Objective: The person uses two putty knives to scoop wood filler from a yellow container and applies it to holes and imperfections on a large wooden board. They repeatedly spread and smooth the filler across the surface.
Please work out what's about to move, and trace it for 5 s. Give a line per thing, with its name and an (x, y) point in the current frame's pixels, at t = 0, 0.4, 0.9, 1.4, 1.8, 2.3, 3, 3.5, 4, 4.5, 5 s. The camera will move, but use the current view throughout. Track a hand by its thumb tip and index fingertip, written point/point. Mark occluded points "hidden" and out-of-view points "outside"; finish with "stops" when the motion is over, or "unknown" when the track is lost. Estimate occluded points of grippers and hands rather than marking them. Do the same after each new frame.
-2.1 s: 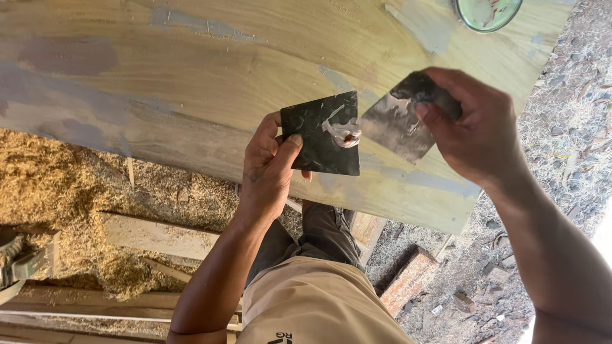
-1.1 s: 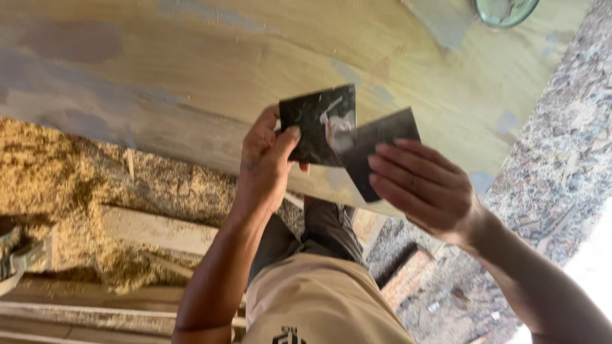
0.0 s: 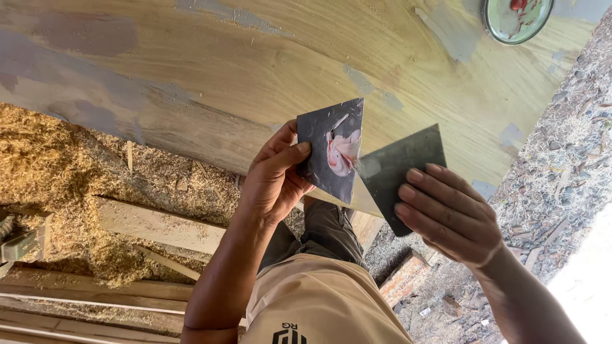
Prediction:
dark metal putty scraper: (331, 148) (324, 147) (319, 135) (309, 123) (320, 133) (331, 141) (336, 150) (339, 164) (344, 176) (345, 179) (311, 163)
shiny steel putty scraper: (404, 175) (411, 130) (376, 151) (371, 166) (361, 141) (381, 149) (395, 137) (417, 133) (398, 143) (412, 160) (421, 148)
left hand: (307, 145)/(312, 123) (310, 142)/(325, 128) (299, 135)/(307, 119) (290, 129)/(296, 115) (298, 142)/(304, 124) (302, 146)/(309, 124) (313, 148)/(323, 127) (311, 153)/(328, 137) (320, 165)/(334, 150) (315, 166)/(328, 149) (282, 152)/(293, 138)
right hand: (408, 225)/(402, 209) (429, 141)/(442, 131) (384, 168)/(399, 157) (388, 184)/(400, 179) (370, 159)/(375, 148) (386, 168)/(387, 159) (397, 161)/(394, 150) (430, 125)/(432, 89) (407, 137)/(415, 96) (425, 156)/(434, 126) (442, 143)/(449, 104)

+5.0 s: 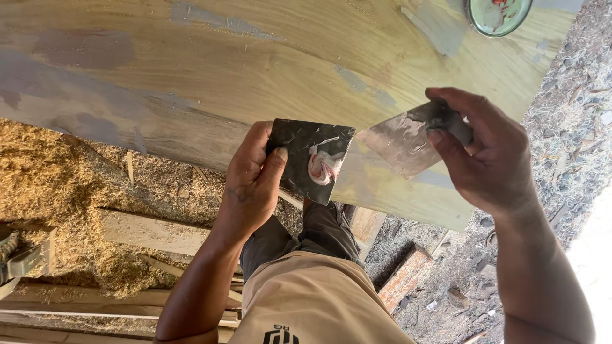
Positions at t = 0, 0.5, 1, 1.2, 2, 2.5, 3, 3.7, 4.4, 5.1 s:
dark metal putty scraper: (310, 158) (293, 147) (260, 149) (234, 151) (193, 169) (205, 153) (197, 146) (197, 148) (215, 157) (193, 154)
shiny steel putty scraper: (414, 137) (370, 153) (319, 173) (287, 179) (238, 168) (240, 144) (228, 171) (242, 175) (260, 197) (291, 157)
left hand: (282, 149)/(291, 135) (267, 140)/(274, 127) (236, 142)/(246, 125) (210, 143)/(221, 125) (164, 157)/(173, 133) (183, 143)/(198, 124) (176, 136)/(192, 130) (170, 140)/(182, 131) (185, 148)/(199, 133) (165, 156)/(173, 145)
right hand: (434, 130)/(438, 93) (380, 143)/(377, 111) (317, 206)/(316, 200) (287, 219)/(285, 214) (262, 168)/(255, 158) (253, 134)/(245, 119) (233, 203)/(228, 203) (235, 211)/(227, 210) (262, 236)/(257, 237) (308, 177)/(316, 163)

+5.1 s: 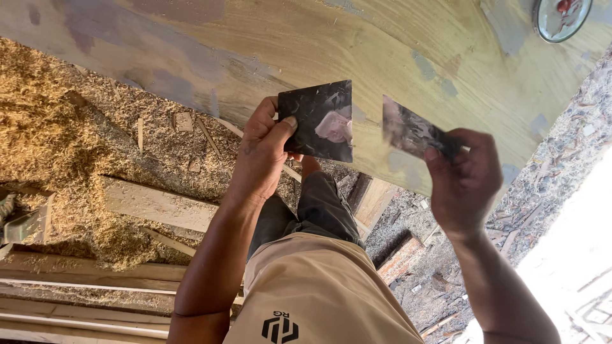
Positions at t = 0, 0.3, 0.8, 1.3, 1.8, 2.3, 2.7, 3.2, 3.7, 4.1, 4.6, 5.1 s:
shiny steel putty scraper: (416, 132) (404, 137) (379, 137) (362, 142) (353, 141) (359, 131) (358, 151) (355, 155) (353, 147) (370, 133) (371, 141) (372, 145)
right hand: (432, 151)/(444, 139) (429, 132)/(434, 112) (394, 131)/(389, 111) (385, 157)/(374, 159) (349, 180)/(347, 176) (352, 173)/(350, 169) (354, 172)/(349, 167) (355, 173)/(351, 170) (351, 166)/(351, 163) (354, 171)/(350, 166) (356, 180)/(356, 174) (377, 165)/(367, 167)

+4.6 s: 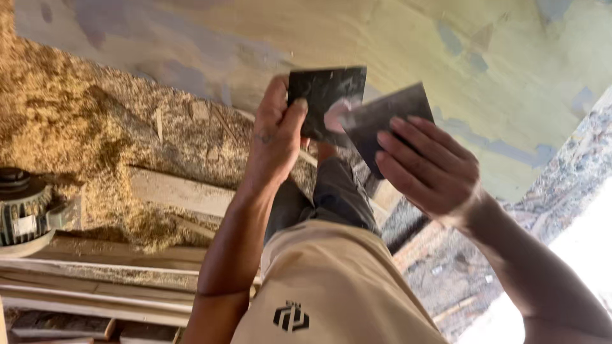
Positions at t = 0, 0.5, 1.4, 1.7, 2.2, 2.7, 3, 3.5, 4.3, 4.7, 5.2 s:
dark metal putty scraper: (325, 102) (327, 100) (340, 112) (338, 105) (353, 105) (345, 110) (330, 111) (341, 103) (331, 102) (327, 103) (319, 113)
shiny steel putty scraper: (389, 126) (389, 131) (396, 124) (386, 112) (396, 143) (456, 124) (445, 134) (408, 133) (437, 137) (403, 118) (430, 113)
left hand: (302, 104)/(310, 88) (303, 103)/(310, 92) (317, 107)/(322, 103) (315, 100)/(325, 89) (330, 108)/(337, 89) (317, 108)/(324, 87) (300, 101)/(313, 86) (310, 105)/(315, 91) (302, 109)/(310, 87) (301, 111)/(318, 91) (289, 113)/(298, 101)
right hand: (373, 167)/(373, 162) (396, 152)/(384, 155) (404, 111)/(397, 95) (427, 121)/(414, 114) (409, 167)/(390, 162) (466, 146)/(460, 137) (470, 129)/(482, 94) (420, 162)/(420, 147) (451, 150)/(453, 139) (425, 139)/(444, 114) (460, 106)/(464, 69)

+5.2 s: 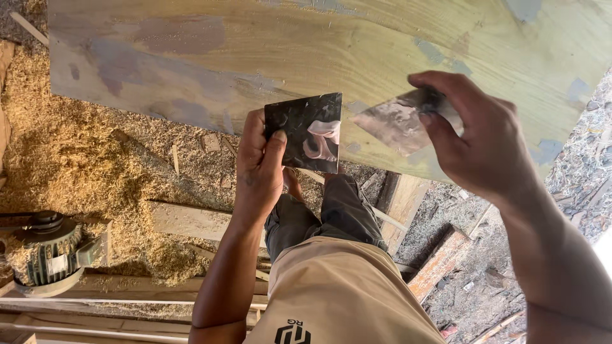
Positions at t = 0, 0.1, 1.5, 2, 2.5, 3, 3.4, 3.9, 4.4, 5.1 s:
dark metal putty scraper: (305, 131) (306, 135) (303, 42) (313, 22) (291, 15) (314, 7) (353, 6) (328, 2) outside outside
shiny steel putty scraper: (403, 120) (393, 111) (363, 41) (366, 13) (324, 14) (348, 15) (385, 21) (409, 68) outside outside
left hand: (278, 134)/(285, 123) (278, 132)/(287, 126) (280, 40)/(286, 26) (295, 14)/outside (273, 5)/outside (297, 1)/outside (336, 1)/outside outside outside outside
right hand: (428, 111)/(425, 79) (414, 104)/(404, 71) (357, 73)/(345, 66) (362, 36)/(346, 23) (350, 29)/(340, 14) (356, 38)/(340, 19) (400, 38)/(384, 21) (429, 59)/(418, 48) outside outside

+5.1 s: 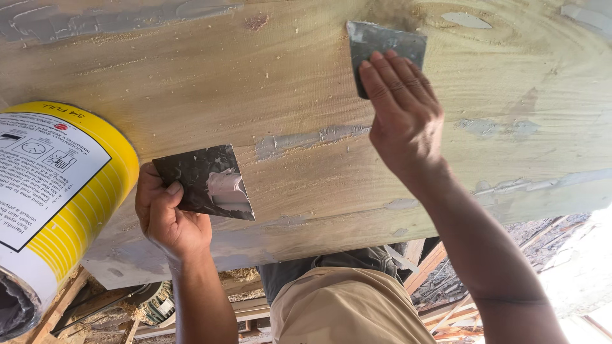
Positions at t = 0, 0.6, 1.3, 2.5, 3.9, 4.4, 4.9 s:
dark metal putty scraper: (206, 182) (204, 179) (217, 179) (241, 175) (199, 250) (189, 272) (193, 276)
shiny steel putty scraper: (385, 55) (381, 47) (504, 71) (489, 58) (477, 162) (377, 159) (273, 153)
left hand: (171, 192)/(175, 170) (173, 194)/(172, 163) (186, 191)/(189, 170) (216, 187)/(215, 160) (177, 267)/(172, 256) (166, 289)/(159, 276) (170, 291)/(162, 283)
right hand: (377, 77)/(364, 66) (385, 70)/(363, 59) (515, 90)/(509, 70) (481, 82)/(470, 62) (479, 184)/(480, 162) (392, 159)/(384, 154) (287, 158)/(271, 152)

